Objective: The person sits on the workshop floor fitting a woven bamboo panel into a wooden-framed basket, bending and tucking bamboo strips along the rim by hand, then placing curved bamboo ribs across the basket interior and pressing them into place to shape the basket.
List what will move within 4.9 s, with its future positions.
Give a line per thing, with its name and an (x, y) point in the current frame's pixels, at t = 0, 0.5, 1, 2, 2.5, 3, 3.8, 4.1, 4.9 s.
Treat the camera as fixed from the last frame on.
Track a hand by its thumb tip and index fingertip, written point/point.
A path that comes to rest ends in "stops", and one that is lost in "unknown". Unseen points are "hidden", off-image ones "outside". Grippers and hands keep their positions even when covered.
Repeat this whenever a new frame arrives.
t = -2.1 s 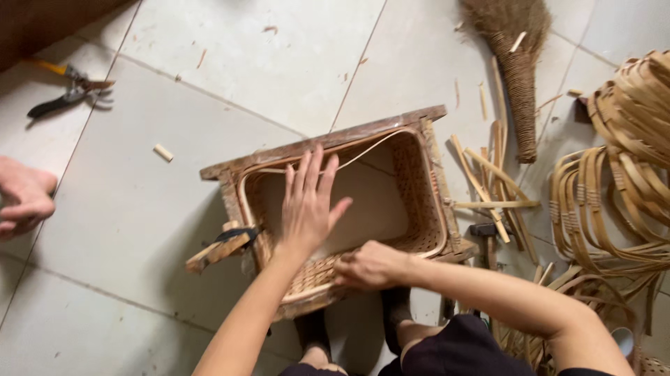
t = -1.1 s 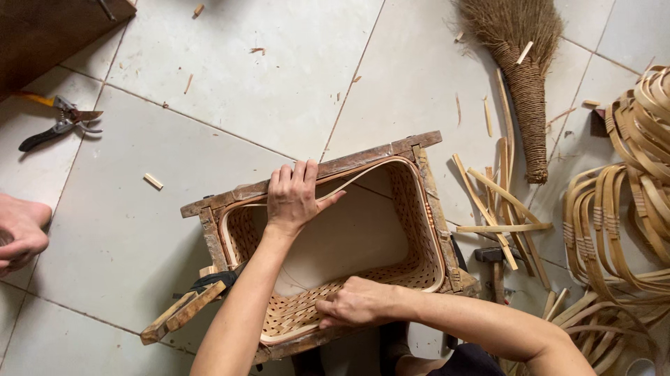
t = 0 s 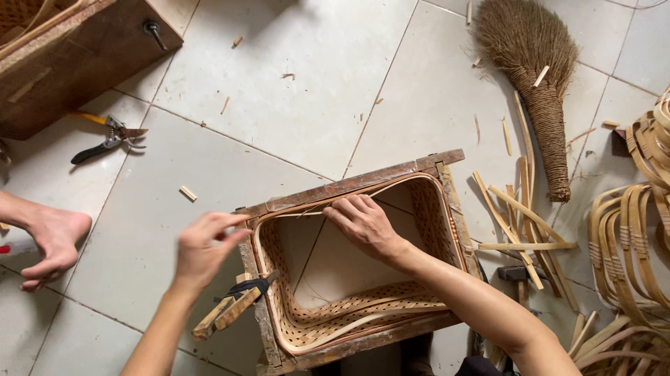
woven bamboo basket in wooden frame: (358, 261) (358, 261) (357, 260) (352, 261) (352, 260) (348, 261) (340, 258) (344, 258) (297, 199)
long flat bamboo strip: (527, 214) (527, 214) (527, 214) (527, 214) (527, 214) (527, 214) (527, 214) (527, 214) (524, 244)
left hand: (241, 233)/(238, 220) (264, 225)/(257, 230) (262, 226)/(258, 223) (364, 204)/(326, 183) (364, 201)/(327, 183) (367, 264)/(360, 240) (369, 314)/(364, 307) (369, 326)/(368, 294) (280, 283)/(307, 224)
right hand: (334, 220)/(327, 208) (333, 217)/(331, 213) (335, 220)/(331, 212) (349, 335)/(359, 323) (347, 329)/(357, 317) (436, 289)/(440, 285) (446, 290)/(452, 289) (448, 291)/(444, 283) (548, 286)/(554, 282)

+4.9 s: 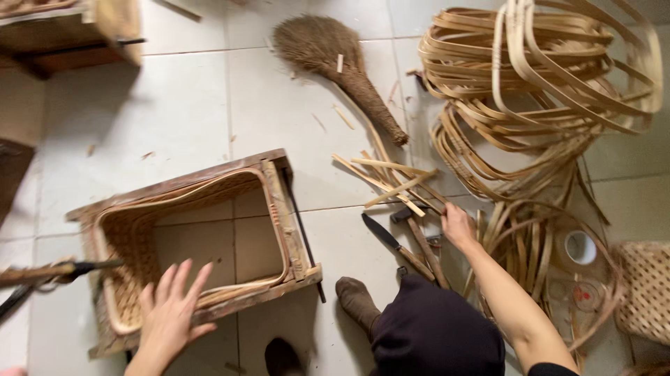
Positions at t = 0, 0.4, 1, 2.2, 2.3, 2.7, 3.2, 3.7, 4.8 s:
woven bamboo basket in wooden frame: (194, 251) (195, 246) (255, 299) (214, 323) (214, 323) (214, 323) (214, 323) (214, 323) (241, 308)
long flat bamboo strip: (410, 188) (430, 192) hidden (239, 257) (241, 257) (255, 265) (259, 274) (258, 268) (250, 275)
left hand: (214, 328)/(210, 265) (315, 255)/(286, 244) (354, 339)/(328, 323) (312, 278)/(312, 271) (312, 278)/(312, 271) (308, 274)/(306, 269) (304, 275)/(299, 264) (299, 268)/(300, 264) (340, 325)/(335, 316)
right hand: (439, 210)/(441, 204) (480, 198)/(485, 194) (228, 176)/(226, 170) (176, 246)/(196, 235) (178, 245)/(199, 233) (215, 248)/(208, 237) (224, 254)/(222, 248) (217, 266)/(209, 250) (387, 165)/(395, 157)

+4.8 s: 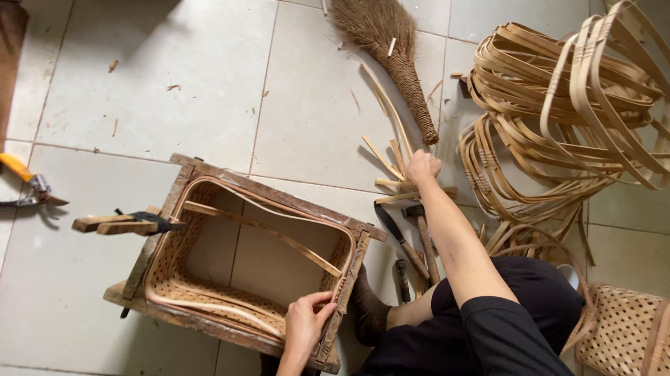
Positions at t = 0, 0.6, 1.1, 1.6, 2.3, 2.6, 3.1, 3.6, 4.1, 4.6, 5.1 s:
woven bamboo basket in wooden frame: (249, 263) (247, 268) (247, 268) (247, 268) (247, 268) (247, 268) (247, 268) (247, 268) (254, 261) (255, 257) (251, 229)
long curved bamboo strip: (394, 115) (317, 101) (248, 288) (218, 308) (240, 273) (240, 271) (241, 271) (240, 271) (244, 270) (246, 260) (255, 213)
left hand: (333, 301)/(329, 292) (315, 297)/(313, 286) (318, 296)/(315, 285) (310, 305)/(311, 303) (299, 287)/(300, 284) (299, 286)/(300, 281) (298, 286)/(298, 280) (302, 282)/(300, 277) (236, 305)/(223, 284) (62, 340)/(37, 329) (269, 302)/(261, 257)
right hand: (409, 160)/(418, 155) outside/(463, 15) (174, 260)/(183, 242) (152, 299)/(173, 282) (197, 237)/(208, 236) (203, 236)/(211, 235) (199, 237)/(208, 238) (197, 240)/(206, 241) (305, 327)/(309, 299) (313, 357)/(294, 319) (341, 298)/(316, 264)

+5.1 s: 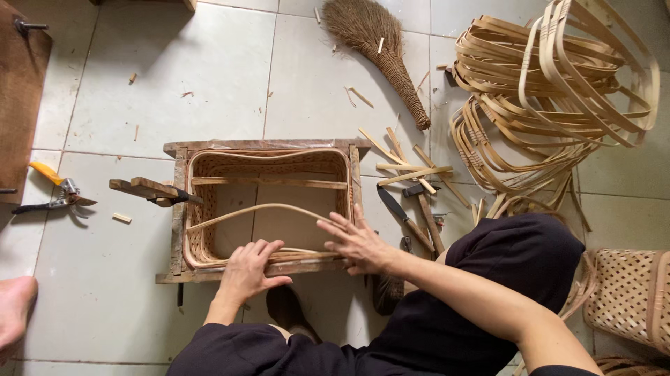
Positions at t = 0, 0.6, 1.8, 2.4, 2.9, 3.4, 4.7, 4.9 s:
woven bamboo basket in wooden frame: (267, 209) (259, 186) (264, 202) (267, 202) (268, 201) (271, 203) (286, 201) (288, 199)
hammer with wooden handle: (427, 214) (427, 214) (414, 214) (395, 199) (387, 230) (380, 166) (200, 151) (198, 159)
left hand: (287, 280)/(276, 238) (296, 249)/(288, 216) (306, 267)/(299, 234) (310, 265)/(302, 233) (312, 265)/(304, 231) (313, 266)/(305, 232) (327, 262)/(313, 233) (328, 262)/(314, 232)
right hand: (353, 275)/(328, 244) (388, 163)/(384, 142) (406, 219)/(404, 221) (391, 221)/(390, 197) (393, 239)/(383, 221) (376, 183)/(372, 158) (220, 173)/(196, 148) (223, 177)/(199, 153)

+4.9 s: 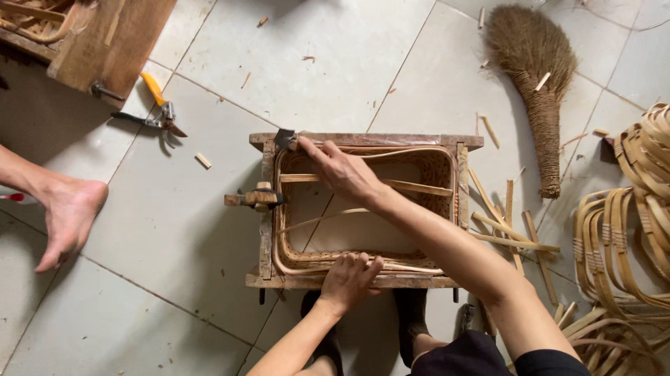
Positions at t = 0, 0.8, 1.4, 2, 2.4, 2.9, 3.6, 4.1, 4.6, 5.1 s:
woven bamboo basket in wooden frame: (364, 211) (348, 212) (359, 210) (359, 209) (343, 212) (347, 212) stops
hammer with wooden handle: (314, 157) (493, 284) (505, 265) stops
short bamboo rib: (515, 243) (515, 243) (515, 243) (515, 243) (515, 243) (512, 231) (424, 223) (417, 220) (413, 217) (419, 210)
left hand: (376, 292)/(378, 259) (360, 290)/(363, 253) (271, 259)/(267, 260) (268, 260)/(265, 264) (349, 298)/(352, 260) (372, 296)/(374, 263) (371, 295)/(372, 270) (379, 176)/(375, 156) (370, 155)/(369, 149) (364, 245)/(360, 225)
right hand: (316, 168)/(305, 135) (477, 289)/(490, 277) (363, 266)/(360, 258) (359, 264)/(355, 257) (433, 227)/(428, 228) (482, 215)/(483, 211) (433, 157)/(420, 162) (407, 160)/(407, 169) (397, 167)/(398, 169) (474, 177)/(475, 177)

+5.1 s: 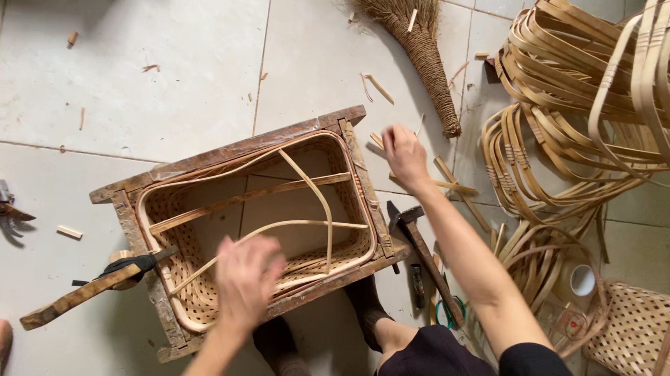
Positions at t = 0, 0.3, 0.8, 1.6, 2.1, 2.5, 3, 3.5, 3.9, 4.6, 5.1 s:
woven bamboo basket in wooden frame: (256, 230) (264, 226) (268, 226) (266, 228) (266, 227) (257, 225) (267, 224) (270, 223) (271, 223) (273, 225) (261, 231)
short bamboo rib: (440, 185) (438, 182) (310, 220) (296, 222) (295, 222) (290, 219) stops
short bamboo rib: (410, 172) (410, 172) (410, 172) (410, 172) (410, 172) (410, 172) (402, 160) (283, 220) (278, 226) (277, 226) (265, 223)
left hand: (286, 258)/(273, 240) (293, 313)/(281, 281) (298, 306)/(282, 288) (247, 168)/(240, 156) (243, 163)/(235, 149) (239, 166)/(235, 159) (277, 319)/(262, 294) (279, 315)/(263, 297) (284, 308)/(263, 290) (219, 171)/(212, 165) (211, 179)/(207, 171)
right hand: (378, 142)/(380, 141) (401, 163)/(405, 162) (309, 143)/(299, 143) (273, 166)/(277, 163) (266, 170)/(271, 168) (285, 165)/(277, 165) (382, 132)/(384, 133) (277, 141)/(270, 146) (254, 167)/(253, 173) (243, 180)/(246, 179) (329, 130)/(318, 117)

